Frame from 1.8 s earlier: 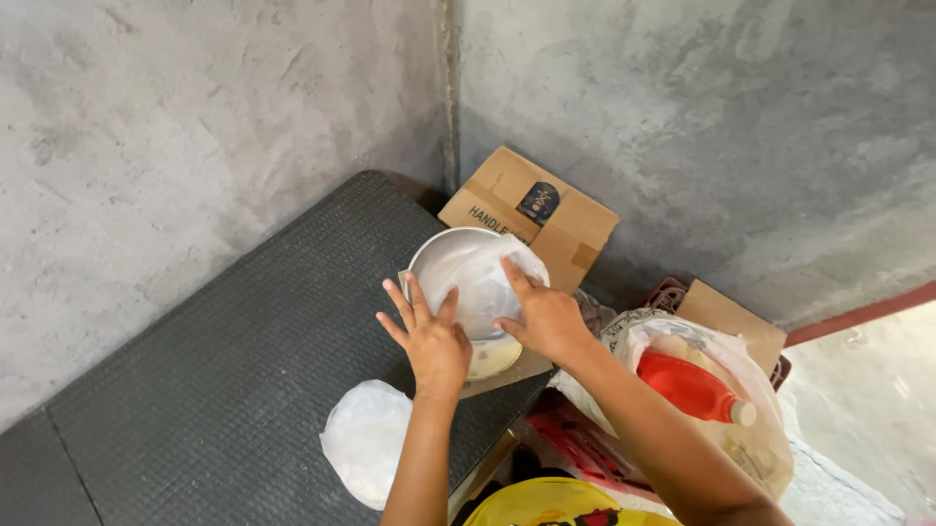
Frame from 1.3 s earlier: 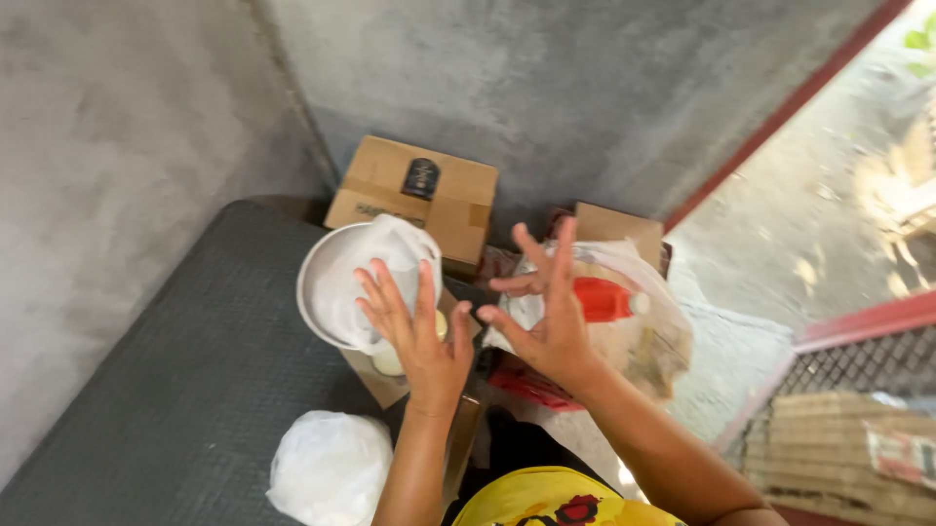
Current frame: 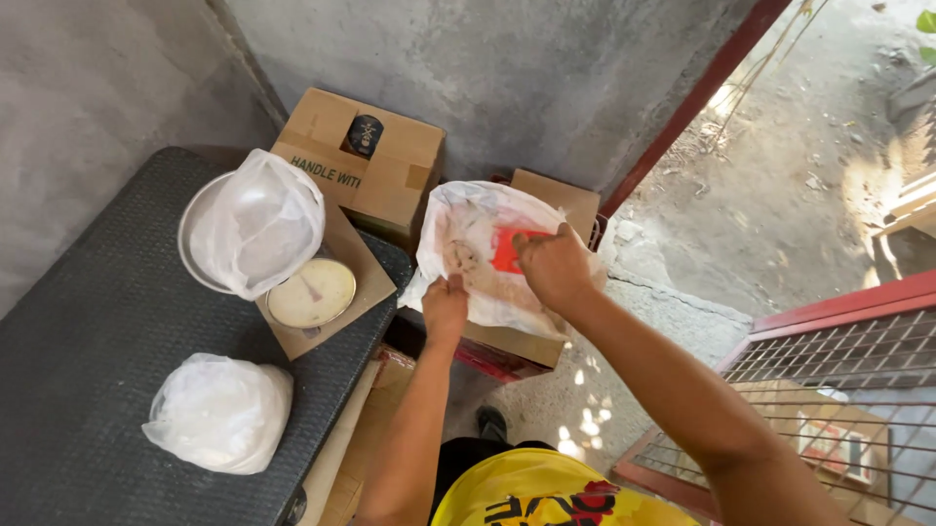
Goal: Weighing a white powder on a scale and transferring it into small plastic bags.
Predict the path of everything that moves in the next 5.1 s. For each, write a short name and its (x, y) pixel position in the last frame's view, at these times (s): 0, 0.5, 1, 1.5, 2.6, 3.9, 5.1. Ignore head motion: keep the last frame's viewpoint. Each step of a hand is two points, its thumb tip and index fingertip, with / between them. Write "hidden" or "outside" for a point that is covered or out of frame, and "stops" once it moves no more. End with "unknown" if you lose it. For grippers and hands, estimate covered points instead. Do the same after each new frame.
red plastic scoop: (518, 250) (534, 275) (547, 278) (526, 273) (365, 228) (378, 220) (505, 295)
thin translucent plastic bag: (259, 225) (259, 225) (259, 225) (259, 225) (263, 210) (225, 232) (234, 215)
left hand: (455, 272)/(457, 289) (433, 288)/(439, 306) (450, 311)/(444, 332) (463, 313)/(447, 329) (259, 269)/(232, 246) (224, 292)/(190, 273) (483, 335)/(457, 299)
right hand: (524, 262)/(528, 250) (537, 281)/(551, 272) (550, 289)/(567, 284) (529, 284)/(547, 282) (373, 239)/(393, 214) (390, 226)/(395, 231) (517, 308)/(529, 291)

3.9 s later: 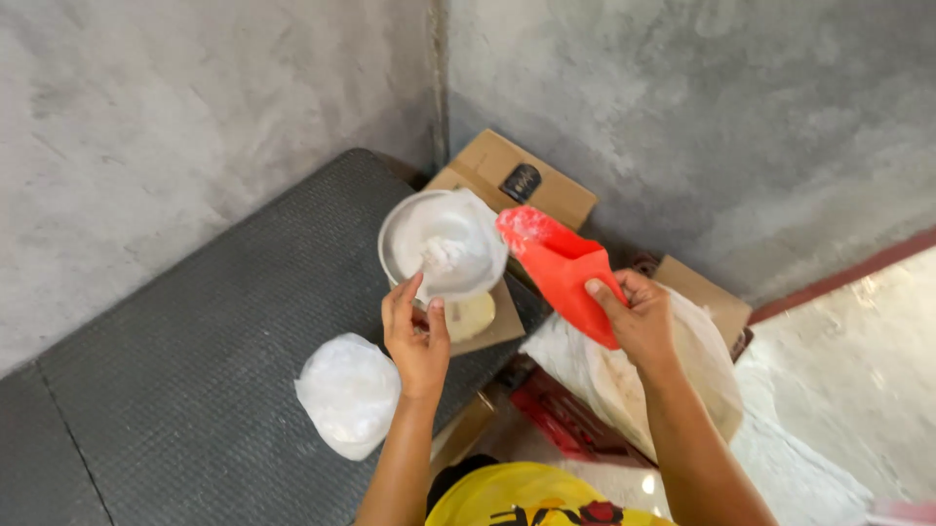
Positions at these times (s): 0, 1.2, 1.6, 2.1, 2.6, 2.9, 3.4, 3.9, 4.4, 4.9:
red plastic scoop: (565, 272) (648, 379) (646, 378) (687, 383) (563, 324) (452, 250) (444, 243) (507, 271) (663, 349) (655, 366)
thin translucent plastic bag: (448, 245) (452, 232) (452, 232) (452, 232) (434, 252) (419, 238) (419, 242) (432, 231) stops
left hand: (438, 299)/(420, 274) (626, 413)/(605, 367) (623, 417)/(600, 372) (623, 392)/(593, 347) (442, 302)/(426, 269) (412, 288)/(391, 261) (416, 289)/(395, 259) (455, 346)/(428, 318) (568, 368)/(550, 339) (626, 389)/(600, 356)
right hand: (593, 283)/(593, 288) (660, 395)/(673, 382) (657, 390)/(673, 379) (708, 406)/(717, 407) (588, 340)/(604, 327) (460, 263)/(475, 253) (459, 258)/(470, 238) (527, 277)/(536, 277) (691, 356)/(691, 359) (667, 385)/(679, 378)

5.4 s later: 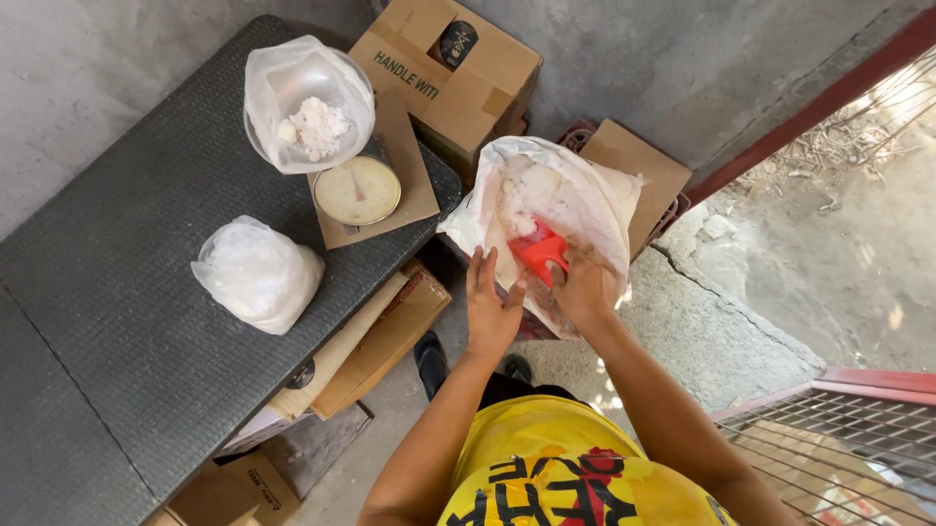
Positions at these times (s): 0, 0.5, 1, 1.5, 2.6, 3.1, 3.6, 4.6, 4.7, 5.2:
red plastic scoop: (540, 253) (577, 267) (486, 224) (303, 124) (506, 163) (570, 282) (552, 265) (506, 199) (455, 175) (292, 123)
thin translucent plastic bag: (307, 107) (307, 107) (307, 107) (295, 123) (302, 108) (302, 108) (302, 108) (302, 108) (302, 108) (283, 110)
left hand: (522, 283)/(493, 250) (516, 279)/(482, 243) (334, 212)/(290, 185) (323, 198)/(289, 165) (409, 205)/(392, 174) (528, 294)/(500, 247) (525, 300)/(498, 258) (347, 207)/(309, 174) (322, 192)/(277, 157) (312, 180)/(272, 152)
right hand: (554, 268)/(567, 257) (599, 280)/(613, 278) (514, 231)/(528, 225) (310, 129)/(321, 105) (536, 170)/(542, 175) (584, 300)/(599, 295) (565, 277)/(577, 267) (538, 211)/(550, 203) (485, 184)/(502, 169) (308, 129)/(318, 123)

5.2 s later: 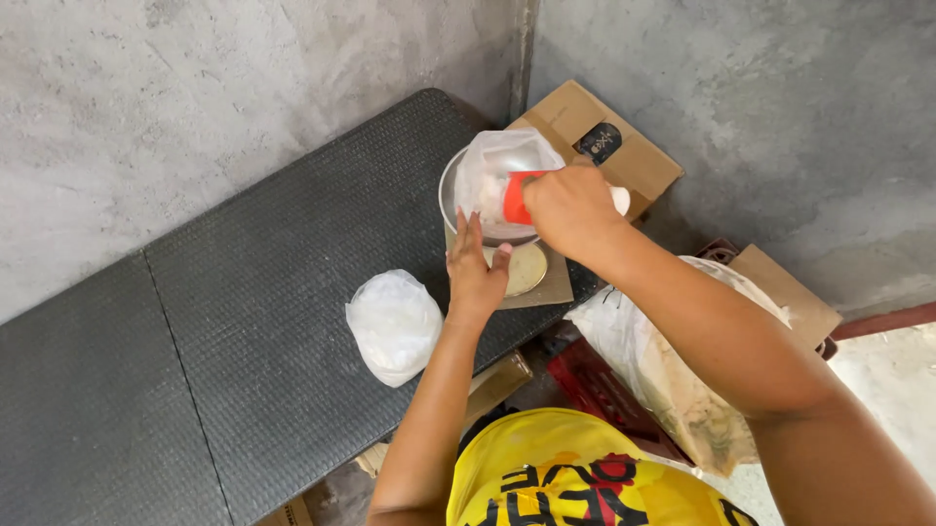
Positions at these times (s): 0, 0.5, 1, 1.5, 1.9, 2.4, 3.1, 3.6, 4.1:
red plastic scoop: (521, 197) (590, 210) (744, 344) (698, 411) (754, 376) (762, 360) (705, 384) (734, 380) (694, 288)
thin translucent plastic bag: (500, 178) (505, 188) (546, 181) (546, 181) (546, 181) (546, 181) (546, 181) (546, 181) (500, 191)
left hand: (507, 247)/(474, 212) (513, 254)/(482, 218) (636, 346)/(599, 310) (616, 360)/(657, 380) (658, 420)/(657, 439) (659, 417)/(667, 444) (643, 381)/(630, 374) (635, 372)/(607, 326) (534, 245)/(533, 226)
right hand: (535, 205)/(546, 202) (614, 207)/(623, 210) (783, 356)/(778, 366) (726, 410)/(725, 413) (779, 387)/(788, 384) (784, 374)/(794, 369) (715, 400)/(730, 395) (754, 403)/(765, 402) (734, 302)/(747, 293)

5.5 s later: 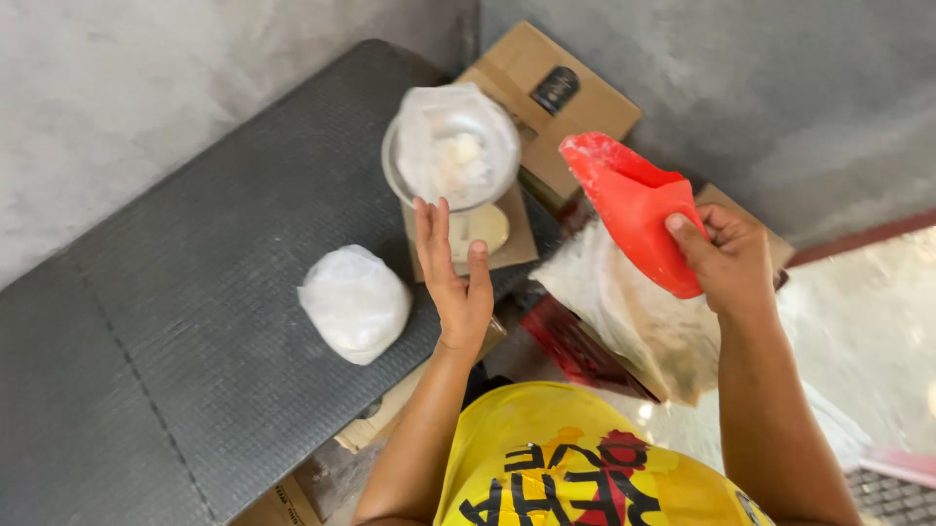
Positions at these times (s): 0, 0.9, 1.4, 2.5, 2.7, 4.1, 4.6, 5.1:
red plastic scoop: (638, 212) (663, 280) (676, 296) (590, 178) (492, 149) (687, 273) (646, 263) (674, 283)
thin translucent plastic bag: (455, 146) (455, 146) (455, 146) (442, 146) (432, 161) (431, 130) stops
left hand: (478, 239)/(443, 201) (631, 331)/(600, 284) (585, 279)/(560, 241) (417, 187)/(392, 184) (399, 184)/(393, 183) (582, 293)/(563, 263) (622, 325)/(594, 282) (621, 323)/(598, 283)
right hand: (676, 218)/(675, 227) (666, 304)/(681, 301) (688, 312)/(702, 310) (637, 178)/(646, 171) (514, 135)/(537, 124) (716, 287)/(721, 289) (654, 284)/(670, 282) (693, 302)/(704, 296)

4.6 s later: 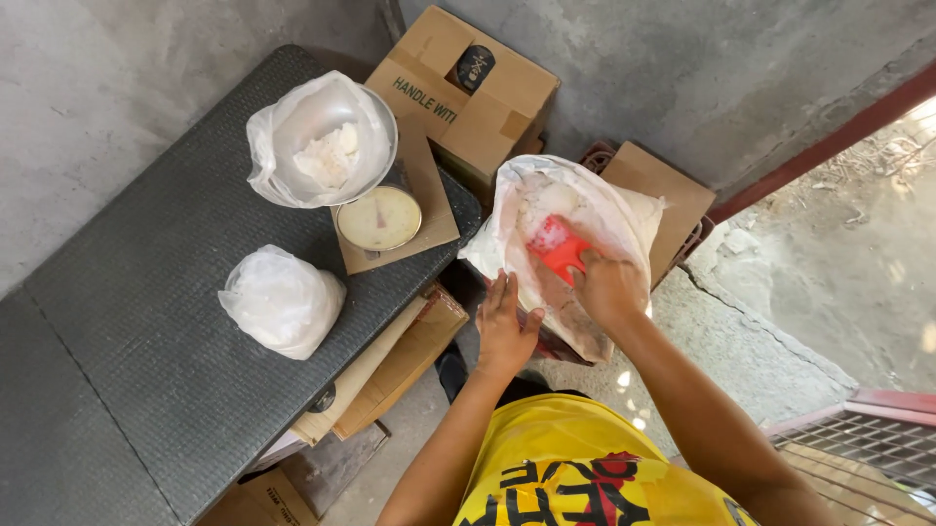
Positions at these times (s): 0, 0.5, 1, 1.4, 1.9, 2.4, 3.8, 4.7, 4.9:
red plastic scoop: (560, 248) (586, 265) (604, 254) (456, 184) (286, 170) (456, 169) (493, 301) hidden hidden
thin translucent plastic bag: (320, 140) (320, 140) (320, 140) (320, 140) (295, 167) (308, 162) (298, 159) (184, 332) (196, 412)
left hand: (542, 312)/(511, 274) (541, 311)/(516, 274) (494, 277)/(472, 243) (303, 224)/(261, 195) (298, 208)/(270, 186) (340, 245)/(300, 224) (262, 220)/(215, 174) (95, 386)/(77, 359) (127, 459)/(113, 440)
right hand: (569, 268)/(586, 265) (603, 282)/(616, 274) (628, 275)/(643, 267) (494, 187)/(511, 165) (321, 160)/(323, 160) (490, 177)/(509, 176) (358, 168)/(377, 113) (229, 285)/(231, 283) (223, 364)/(232, 360)

